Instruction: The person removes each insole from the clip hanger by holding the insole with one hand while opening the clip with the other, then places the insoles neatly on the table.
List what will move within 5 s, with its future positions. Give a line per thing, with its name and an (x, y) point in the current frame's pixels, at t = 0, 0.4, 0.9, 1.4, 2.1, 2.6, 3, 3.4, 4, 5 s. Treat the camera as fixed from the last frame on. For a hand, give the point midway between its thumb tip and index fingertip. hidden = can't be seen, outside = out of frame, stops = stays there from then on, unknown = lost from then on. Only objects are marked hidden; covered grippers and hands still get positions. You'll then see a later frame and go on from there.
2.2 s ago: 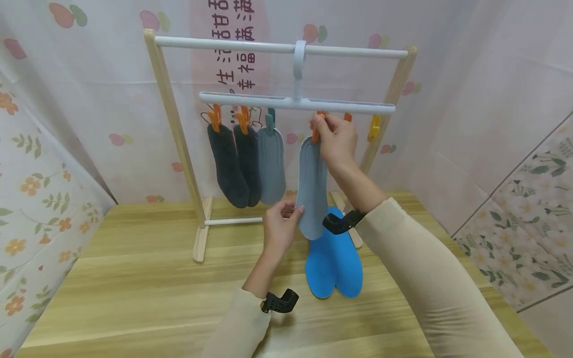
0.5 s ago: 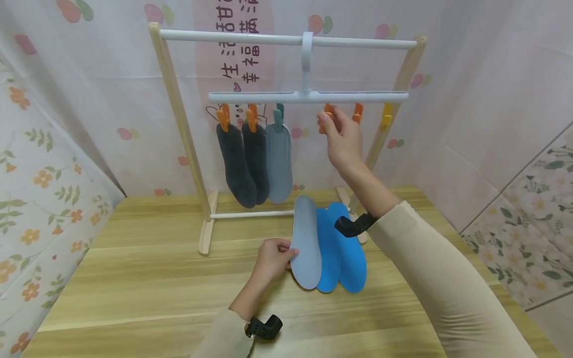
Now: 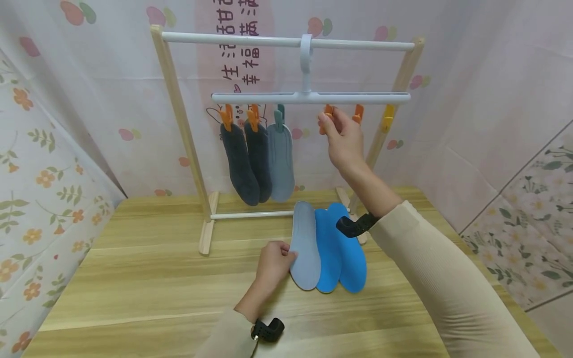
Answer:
light grey insole: (280, 163) (280, 163) (280, 163) (280, 163) (276, 162) (281, 163) (287, 169) (285, 175) (284, 180) (290, 183)
left hand: (298, 255) (297, 258) (295, 254) (298, 221) (281, 182) (277, 174) (283, 184) (282, 189) (287, 198) (292, 201)
right hand: (323, 112) (323, 112) (322, 111) (323, 113) (327, 118) (327, 118) (327, 118) (327, 118) (325, 116) (306, 159)

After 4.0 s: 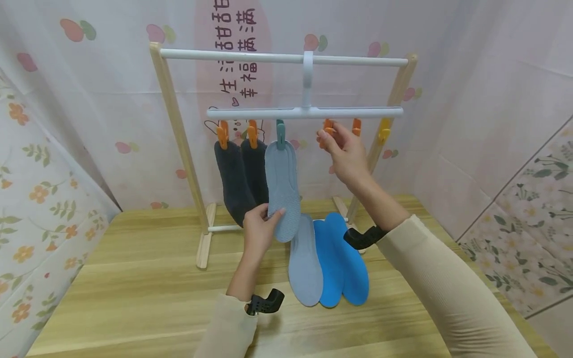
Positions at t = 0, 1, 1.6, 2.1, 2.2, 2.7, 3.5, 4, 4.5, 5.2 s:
light grey insole: (283, 191) (289, 194) (282, 192) (279, 192) (278, 192) (280, 192) (294, 254) (285, 262) stops
left hand: (285, 208) (291, 212) (284, 211) (283, 210) (282, 210) (283, 211) (296, 267) (288, 275) (288, 273) (283, 271)
right hand: (323, 127) (304, 169) (284, 124) stops

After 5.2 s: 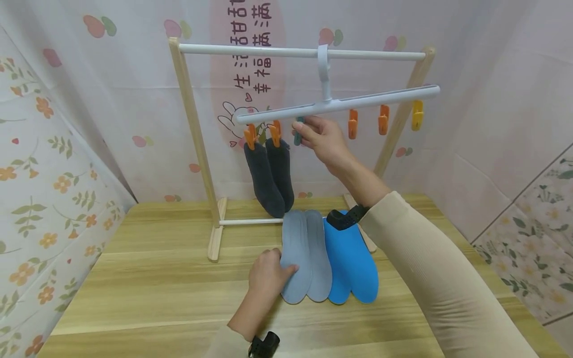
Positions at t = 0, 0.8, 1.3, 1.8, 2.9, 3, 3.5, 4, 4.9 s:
light grey insole: (296, 258) (291, 268) stops
dark fleece insole: (281, 174) (281, 174) (283, 173) (283, 175) (268, 186) (270, 189) (279, 196) (276, 197) (280, 200)
left hand: (292, 267) (300, 200) (287, 184) (279, 180) (265, 190) (266, 194) (273, 221) (272, 221) (275, 224)

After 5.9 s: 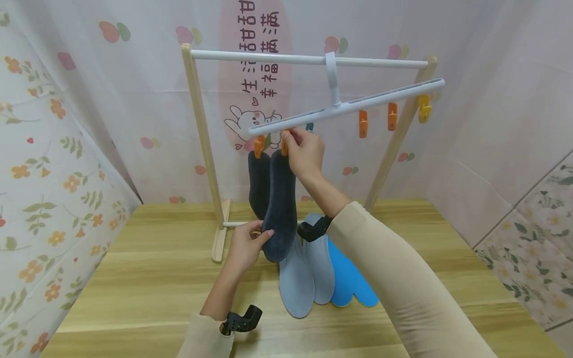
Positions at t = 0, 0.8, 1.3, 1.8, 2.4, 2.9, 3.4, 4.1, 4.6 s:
dark fleece insole: (281, 207) (277, 248) (276, 265) (275, 269) (274, 270) stops
dark fleece insole: (259, 184) (259, 184) (259, 184) (259, 184) (259, 184) (259, 184) (259, 184) (283, 178) (270, 181)
left hand: (276, 231) (270, 266) (269, 281) (268, 285) (264, 274) (250, 211) (257, 199) (265, 197) (250, 194)

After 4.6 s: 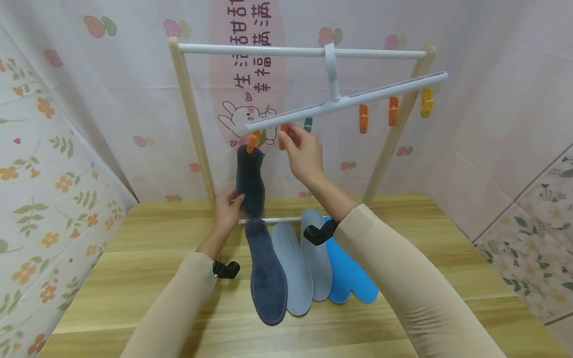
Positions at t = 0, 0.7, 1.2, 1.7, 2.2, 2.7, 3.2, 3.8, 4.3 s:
dark fleece insole: (250, 183) (253, 194) (251, 205) (249, 211) (252, 213) (252, 220) (239, 247) (237, 263) (235, 263)
white clip hanger with coloured pegs: (337, 103) (342, 104) (343, 104) (343, 105) (345, 105) (347, 105) stops
left hand: (246, 192) (247, 210) (247, 225) (247, 231) (250, 232) (247, 242) (235, 259) (233, 272) (230, 278)
right hand: (283, 126) (286, 129) (280, 152) (260, 140) (261, 135) (264, 132) (267, 134) (270, 137) (271, 138)

